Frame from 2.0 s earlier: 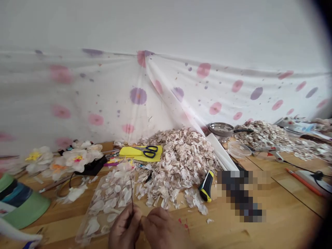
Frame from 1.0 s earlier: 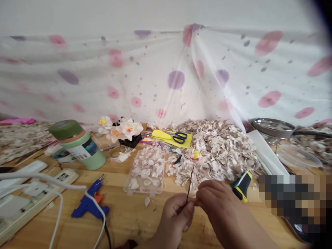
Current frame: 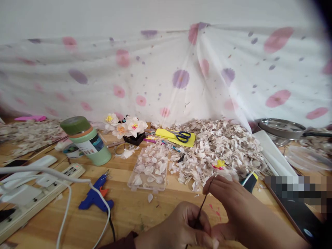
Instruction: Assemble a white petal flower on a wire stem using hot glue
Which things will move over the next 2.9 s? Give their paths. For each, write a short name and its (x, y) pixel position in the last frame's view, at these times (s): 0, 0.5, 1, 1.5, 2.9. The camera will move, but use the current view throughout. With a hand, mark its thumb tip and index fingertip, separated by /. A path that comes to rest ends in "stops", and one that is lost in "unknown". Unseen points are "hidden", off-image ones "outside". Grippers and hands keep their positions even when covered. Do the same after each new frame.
wire stem with partly assembled flower: (206, 195) (194, 180) (190, 178) (197, 182) (198, 184)
left hand: outside/(208, 237) (202, 209)/(198, 213) (203, 205)/(202, 206) (208, 210)/(200, 214) (207, 212)/(205, 214)
right hand: (207, 232)/(206, 204) (201, 209)/(206, 185) (202, 206)/(207, 181) (206, 212)/(207, 184) (206, 210)/(207, 185)

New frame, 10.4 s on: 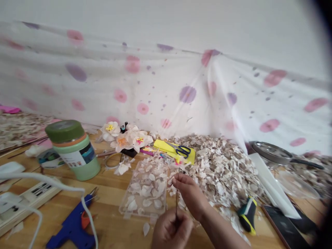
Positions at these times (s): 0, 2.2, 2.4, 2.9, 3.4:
wire stem with partly assembled flower: (177, 192) (192, 203) (195, 208) (196, 212) (198, 211)
right hand: (172, 179)/(170, 185) (182, 200)/(177, 201) (165, 193)/(159, 184) (149, 203)/(141, 210) (142, 206)/(133, 212)

